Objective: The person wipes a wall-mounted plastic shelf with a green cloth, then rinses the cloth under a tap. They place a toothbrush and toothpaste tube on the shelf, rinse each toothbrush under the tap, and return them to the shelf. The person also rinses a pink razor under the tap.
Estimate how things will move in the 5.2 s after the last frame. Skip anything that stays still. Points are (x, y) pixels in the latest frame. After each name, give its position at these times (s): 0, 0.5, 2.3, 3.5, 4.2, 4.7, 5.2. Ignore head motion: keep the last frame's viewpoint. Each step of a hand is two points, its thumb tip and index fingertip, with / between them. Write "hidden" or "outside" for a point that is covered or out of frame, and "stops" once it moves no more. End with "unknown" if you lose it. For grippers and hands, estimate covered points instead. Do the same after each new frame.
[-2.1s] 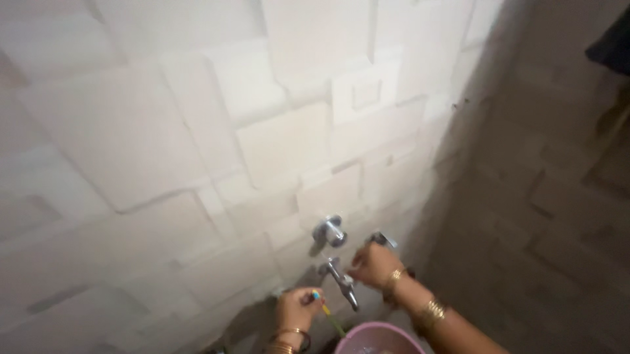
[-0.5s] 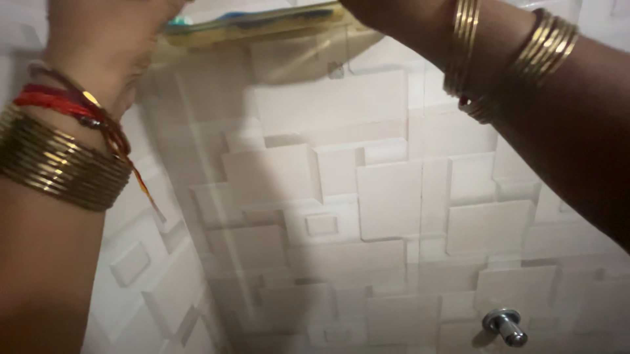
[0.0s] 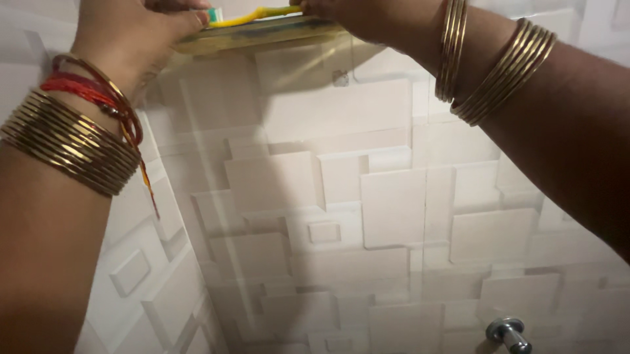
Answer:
left hand: (206, 18)/(200, 10) (204, 21)/(198, 19) (246, 262)/(247, 254) outside outside outside outside
right hand: (302, 2)/(314, 9) (300, 4)/(302, 4) (324, 204)/(319, 158) outside/(353, 353) outside outside outside

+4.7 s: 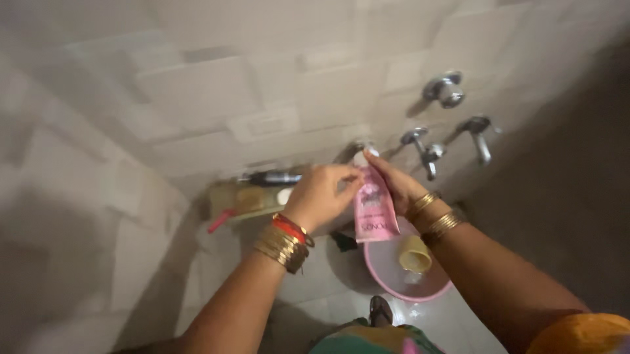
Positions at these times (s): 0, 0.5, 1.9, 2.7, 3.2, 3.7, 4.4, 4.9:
pink tube with white cap: (373, 202) (435, 233) (407, 224) (404, 195) (394, 198) (400, 205) (395, 198) (407, 216)
left hand: (362, 185)/(361, 176) (444, 149)/(446, 134) (410, 186)/(407, 186) (404, 183)/(404, 198) (389, 187)/(400, 197) (399, 185)/(397, 200) (391, 185)/(398, 190) (412, 199)/(408, 184)
right hand: (367, 155)/(353, 177) (432, 204)/(429, 199) (416, 200)/(414, 189) (428, 188)/(413, 191) (411, 196)/(409, 200) (417, 204)/(409, 195) (423, 201)/(414, 184) (430, 213)/(426, 209)

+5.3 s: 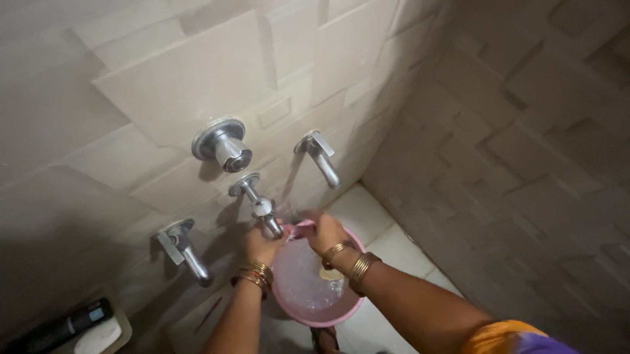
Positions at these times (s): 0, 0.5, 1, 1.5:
pink tube with white cap: (297, 227) (283, 241) (266, 257) (247, 276)
left hand: (290, 231)/(278, 221) (290, 227)/(277, 223) (277, 239)/(272, 235) (256, 282)/(245, 259)
right hand: (297, 229)/(298, 212) (261, 221)/(259, 208) (260, 210)/(265, 209) (260, 212)/(269, 202)

